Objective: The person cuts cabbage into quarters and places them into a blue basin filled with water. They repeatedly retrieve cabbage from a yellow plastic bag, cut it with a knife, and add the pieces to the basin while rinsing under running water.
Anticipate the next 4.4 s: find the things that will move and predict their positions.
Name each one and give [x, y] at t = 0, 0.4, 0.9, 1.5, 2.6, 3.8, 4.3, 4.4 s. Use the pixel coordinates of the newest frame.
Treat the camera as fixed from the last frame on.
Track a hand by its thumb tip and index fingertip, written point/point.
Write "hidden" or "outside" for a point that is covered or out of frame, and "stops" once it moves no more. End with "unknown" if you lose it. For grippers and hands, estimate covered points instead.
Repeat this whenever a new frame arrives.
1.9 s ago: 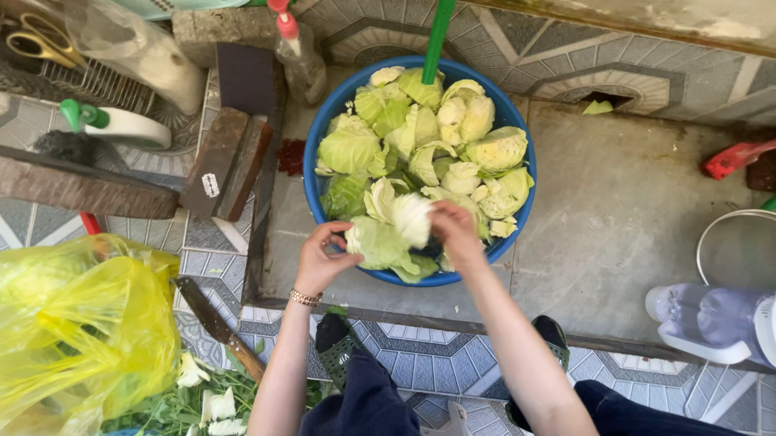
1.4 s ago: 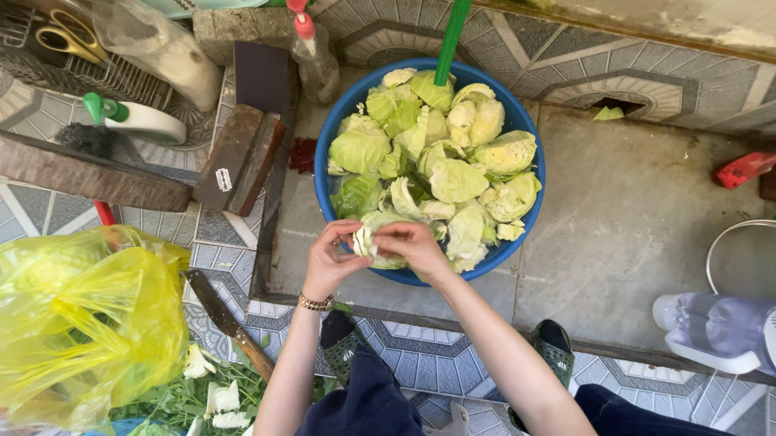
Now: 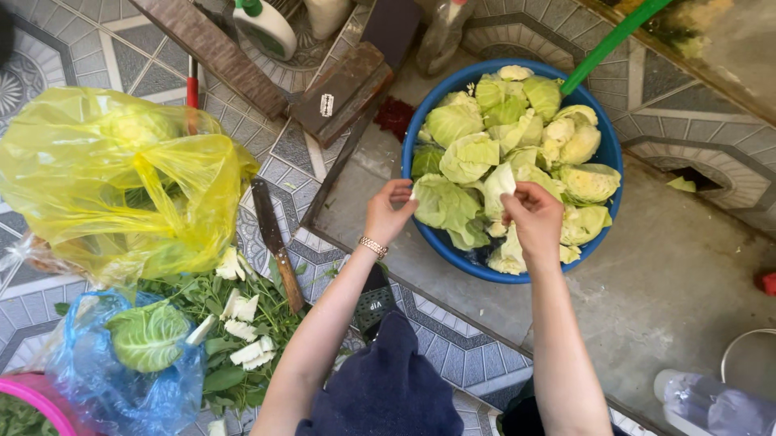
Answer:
knife with wooden handle: [276, 245] [275, 242] [375, 217] [555, 227] [499, 206] [521, 221] [501, 225] [504, 221]
round pale cabbage leaf: [469, 157] [469, 157] [469, 157] [487, 156] [464, 178] [468, 187] [482, 164] [483, 171]
left hand: [416, 202]/[410, 183] [305, 269]/[271, 261] [389, 276]/[378, 256] [480, 174]/[492, 169] [460, 192]/[460, 193] [473, 172]/[464, 151] [472, 163]/[466, 158] [480, 175]/[476, 171]
right hand: [500, 198]/[500, 190] [457, 233]/[457, 223] [389, 262]/[386, 246] [523, 268]/[523, 260] [491, 252]/[499, 250] [509, 266]/[508, 264] [492, 261]/[502, 261] [499, 248]/[512, 245]

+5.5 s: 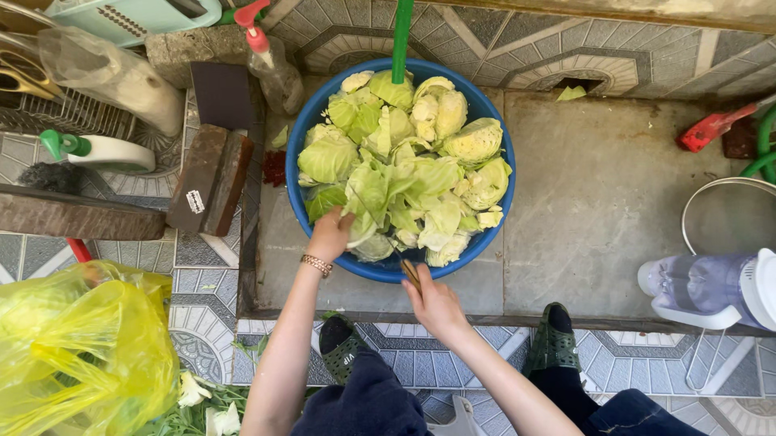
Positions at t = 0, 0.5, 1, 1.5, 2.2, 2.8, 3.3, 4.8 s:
knife with wooden handle: [400, 254] [394, 212] [420, 214] [398, 223] [409, 226] [407, 208] [392, 222] [382, 214]
pale cabbage leaf cluster: [367, 203] [389, 197] hidden hidden hidden hidden hidden hidden
large green cabbage leaf: [324, 201] [324, 201] [340, 197] [318, 176] [342, 182] [383, 201] [404, 190] [406, 186]
left hand: [349, 216]/[344, 213] [378, 235]/[369, 226] [353, 199]/[333, 178] [291, 183]/[288, 178] [315, 185]/[299, 180] [348, 198]/[339, 195] [357, 208]/[352, 210] [353, 205]/[348, 199]
right hand: [405, 283]/[417, 276] [407, 250]/[419, 246] [424, 260]/[429, 259] [410, 278]/[415, 271] [420, 274]/[423, 270] [415, 250]/[425, 242] [403, 257]/[414, 250] [405, 262]/[411, 233]

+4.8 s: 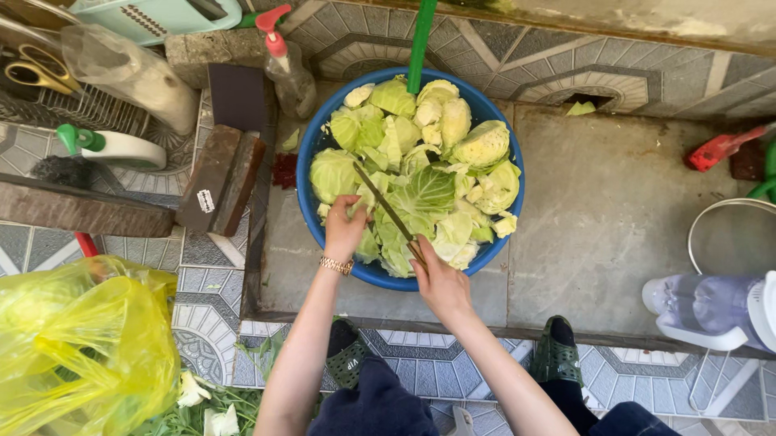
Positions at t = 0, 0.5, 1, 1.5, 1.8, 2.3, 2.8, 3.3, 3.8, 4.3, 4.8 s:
knife with wooden handle: [392, 216] [364, 252] [326, 276] [431, 216] [423, 223] [417, 188] [414, 174] [382, 230] [368, 224] [432, 198] [446, 209]
white cabbage stem piece: [355, 208] [322, 211] [296, 281] hidden hidden hidden hidden hidden hidden hidden hidden
pale cabbage wedge: hidden [352, 239] [352, 239] [363, 227] [362, 220] [374, 221] [374, 209] [353, 199] [360, 208] [380, 190] hidden
light green cabbage chunk: [335, 174] [335, 174] [335, 174] [335, 174] [335, 174] [335, 174] [335, 174] [335, 174] [335, 174] [335, 174] [359, 195]
left hand: [362, 205]/[358, 199] [316, 216]/[308, 210] [294, 280]/[293, 278] [384, 228]/[347, 201] [371, 230]/[342, 196] [366, 247]/[354, 210] [364, 233]/[351, 199] [329, 203]/[326, 204] [340, 213]/[343, 212] [370, 223]/[368, 214] [363, 212]/[351, 188]
right hand: [412, 265]/[420, 236] [398, 302]/[393, 270] [351, 311]/[343, 282] [431, 263]/[440, 236] [429, 267]/[436, 241] [384, 236]/[397, 219] [404, 225]/[406, 202] [405, 272]/[414, 259] [390, 258]/[397, 240] [439, 240]/[450, 234] [446, 241]/[454, 244]

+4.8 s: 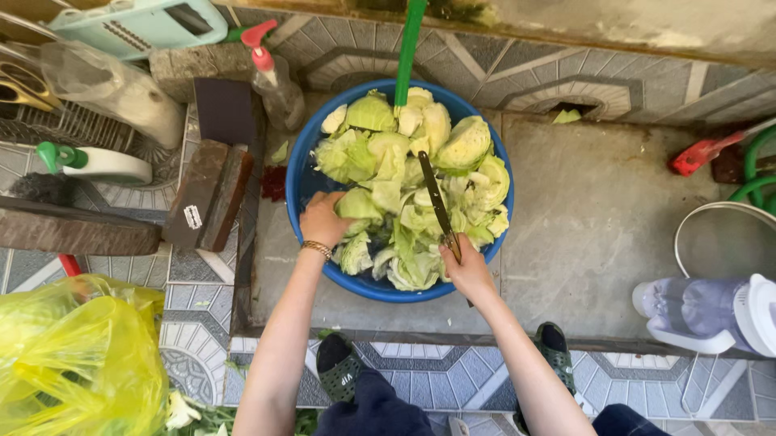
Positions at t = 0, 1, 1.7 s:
knife with wooden handle: [441, 216] [437, 190] [405, 224]
light green cabbage chunk: [354, 203] [382, 205] [366, 201]
left hand: [358, 220]/[346, 196] [373, 225]/[369, 216] [344, 201]/[346, 198]
right hand: [442, 247]/[450, 250] [414, 222]/[420, 224] [413, 263]/[422, 259]

